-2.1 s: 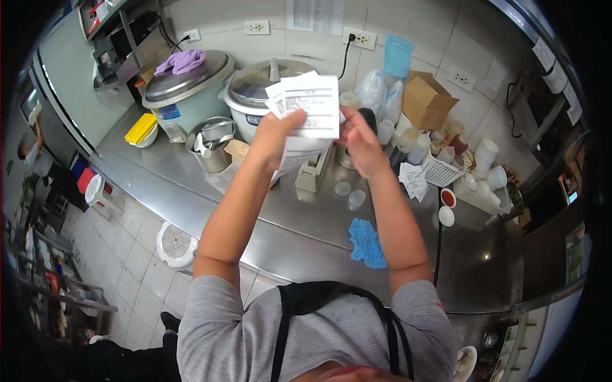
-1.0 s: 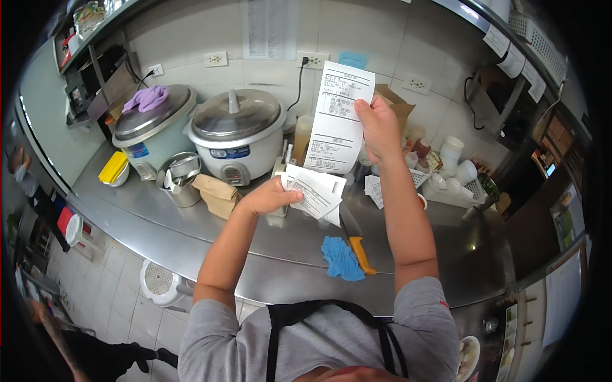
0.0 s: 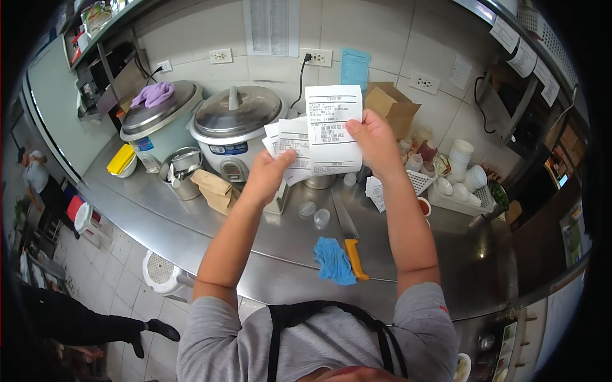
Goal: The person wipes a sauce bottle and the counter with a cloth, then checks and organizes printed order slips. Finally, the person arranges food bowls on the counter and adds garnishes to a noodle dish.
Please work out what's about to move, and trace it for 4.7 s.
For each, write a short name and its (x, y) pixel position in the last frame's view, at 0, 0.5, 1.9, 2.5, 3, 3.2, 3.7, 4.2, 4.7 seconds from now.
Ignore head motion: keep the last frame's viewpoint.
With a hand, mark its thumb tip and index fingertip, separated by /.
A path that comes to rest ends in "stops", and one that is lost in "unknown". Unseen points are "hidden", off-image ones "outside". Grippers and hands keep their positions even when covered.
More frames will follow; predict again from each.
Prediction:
stack of printed order slips: (290, 148) (296, 145) (301, 147) (308, 157) (306, 156) (301, 149) (293, 146) (290, 151) (282, 163)
long printed order slip: (335, 129) (336, 133) (306, 174) (326, 187) (331, 189) (330, 179) (329, 153) (334, 156) (337, 168)
left hand: (293, 150)/(299, 145) (309, 157)/(317, 149) (298, 161)/(294, 161) (313, 170)/(307, 169) (314, 167)/(314, 169) (307, 158)/(307, 160) (299, 155)/(298, 150) (295, 156)/(295, 152) (286, 148)/(284, 147)
right hand: (349, 121)/(345, 120) (357, 119)/(354, 122) (332, 164)/(338, 150) (326, 166)/(332, 167) (322, 168)/(325, 171) (330, 165)/(333, 164) (356, 152)/(354, 154) (361, 153)/(358, 153) (361, 158)/(359, 161)

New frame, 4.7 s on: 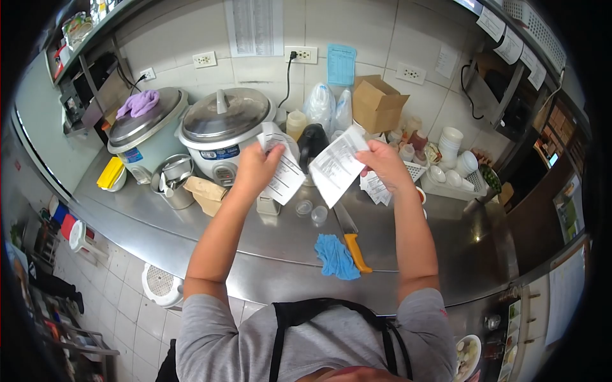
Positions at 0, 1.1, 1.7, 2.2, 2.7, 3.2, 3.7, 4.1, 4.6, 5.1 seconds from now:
stack of printed order slips: (280, 164) (298, 106) (298, 105) (303, 119) (296, 162) (313, 172) (328, 190) (326, 195) (323, 200) (288, 200)
long printed order slip: (338, 165) (463, 17) (467, 7) (474, 21) stops
small printed order slips: hidden hidden hidden hidden (348, 159) (353, 189) (337, 201) (341, 203) (338, 212) (325, 205)
left hand: (283, 149)/(280, 148) (289, 92)/(294, 93) (288, 92)/(294, 94) (293, 113)/(299, 110) (285, 165)/(289, 155) (310, 186)/(307, 175) (320, 201)/(320, 190) (324, 206)/(322, 197) (303, 200)/(320, 196) (273, 197)/(289, 192)
right hand: (359, 153)/(357, 156) (471, 21)/(477, 10) (474, 16)/(471, 7) (402, 91)/(406, 84) (361, 169)/(352, 167) (363, 198)/(356, 196) (349, 210)/(344, 210) (351, 212)/(349, 212) (345, 216)/(345, 213) (336, 216)/(333, 205)

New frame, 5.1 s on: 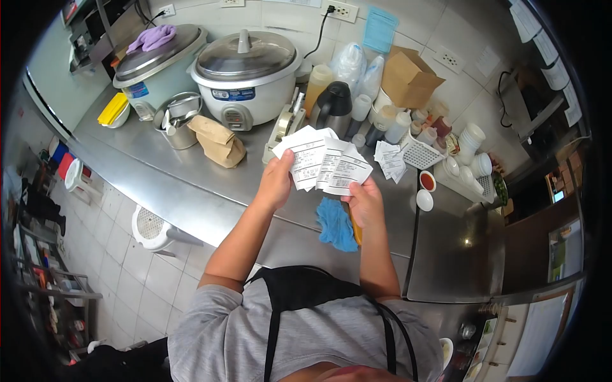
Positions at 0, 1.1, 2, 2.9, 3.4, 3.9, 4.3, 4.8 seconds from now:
stack of printed order slips: (304, 155) (297, 153) (300, 153) (225, 191) (143, 326) outside hidden hidden
small printed order slips: (342, 169) (343, 168) (346, 208) (262, 201) (172, 339) outside hidden hidden
left hand: (289, 149)/(307, 147) (290, 153)/(297, 144) (288, 154)/(295, 148) (236, 201)/(236, 190) (153, 332)/(145, 319) outside unknown
right hand: (352, 183)/(350, 170) (352, 177)/(354, 171) (350, 193)/(348, 195) (281, 195)/(284, 191) (181, 307)/(176, 300) outside outside unknown

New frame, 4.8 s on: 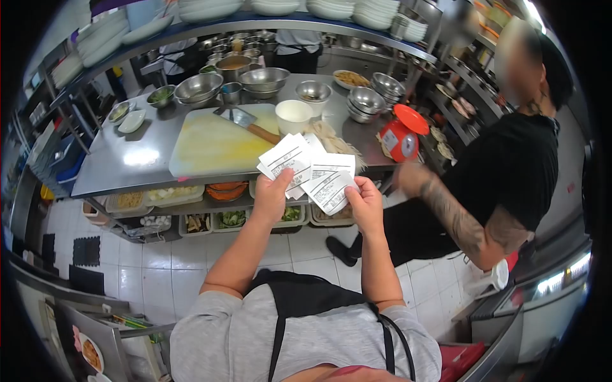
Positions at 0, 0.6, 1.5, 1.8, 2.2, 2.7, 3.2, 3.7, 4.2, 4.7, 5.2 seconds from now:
stack of printed order slips: (289, 162) (254, 82) (239, 82) (242, 83) (245, 82) (256, 67) (253, 76) (250, 74) (253, 75) (225, 79) (219, 86)
small printed order slips: (331, 183) (303, 59) outside outside outside outside stops
printed order slip: hidden hidden hidden hidden hidden hidden (263, 70) (287, 61) (265, 61) (269, 67) (261, 69)
left hand: (289, 170)/(292, 157) (241, 82)/(248, 79) (228, 83)/(229, 79) (232, 84)/(232, 80) (235, 82)/(235, 78) (253, 69)/(253, 64) (239, 72)/(251, 73) (235, 70)/(246, 70) (249, 76)/(252, 71) (216, 77)/(220, 70) (210, 83)/(214, 79)
right hand: (348, 187)/(347, 180) (328, 67)/(328, 67) outside outside outside (277, 66)/(278, 60) (275, 65)/(278, 64) (296, 55)/(298, 56) (271, 74)/(275, 72) (283, 66)/(282, 67) (275, 69)/(274, 69)

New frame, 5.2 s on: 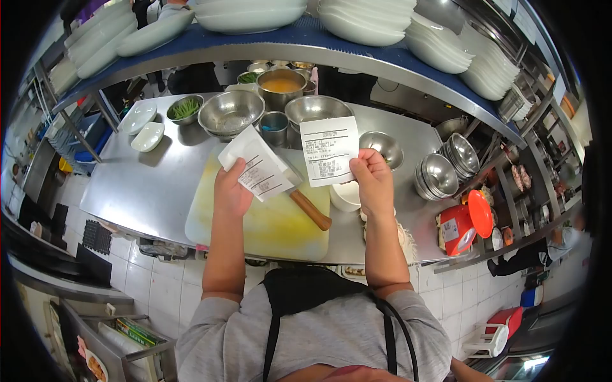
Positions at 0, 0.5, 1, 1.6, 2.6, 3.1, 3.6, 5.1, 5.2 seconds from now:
stack of printed order slips: (256, 164) (251, 161) (306, 152) (388, 197) (504, 274) (521, 295) (534, 290) (570, 185) (572, 180)
printed order slip: (330, 151) (388, 115) (433, 130) (453, 245) (508, 304) (516, 322) (528, 305) (543, 253) (542, 252)
left hand: (241, 159)/(248, 145) (236, 157)/(243, 142) (300, 146)/(305, 132) (391, 189)/(396, 179) (513, 270)/(514, 268) (527, 292)/(528, 291) (539, 288)/(539, 288) (570, 189)/(572, 183) (572, 183)/(574, 178)
right hand: (353, 158)/(352, 155) (409, 131)/(409, 126) (448, 150)/(450, 146) (456, 260)/(460, 259) (506, 313)/(508, 312) (513, 330)/(515, 329) (534, 301)/(531, 300) (545, 250)/(544, 249) (545, 249)/(544, 249)

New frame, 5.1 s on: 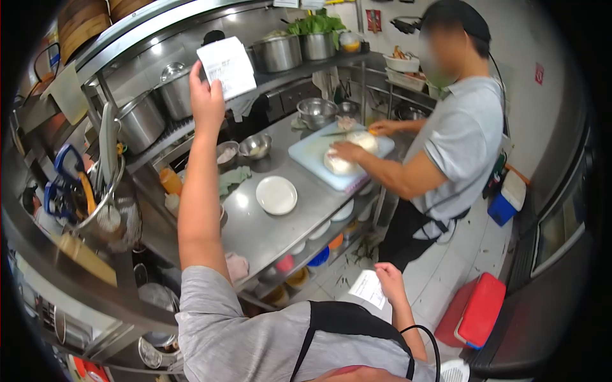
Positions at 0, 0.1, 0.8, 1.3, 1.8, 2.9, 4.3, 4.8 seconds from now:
stack of printed order slips: (228, 68) (222, 46) (200, 19) (161, 22) (170, 32) hidden hidden hidden
printed order slip: (369, 288) (372, 280) (367, 241) (368, 248) (356, 249) outside hidden hidden
left hand: (217, 81)/(200, 63) (212, 58)/(195, 42) (196, 26)/(180, 20) (151, 21)/(135, 26) (288, 195)/(277, 186) unknown
right hand: (378, 271)/(376, 268) (381, 263)/(378, 261) (371, 224)/(369, 223) (372, 230)/(369, 230) (348, 239)/(352, 241) outside unknown

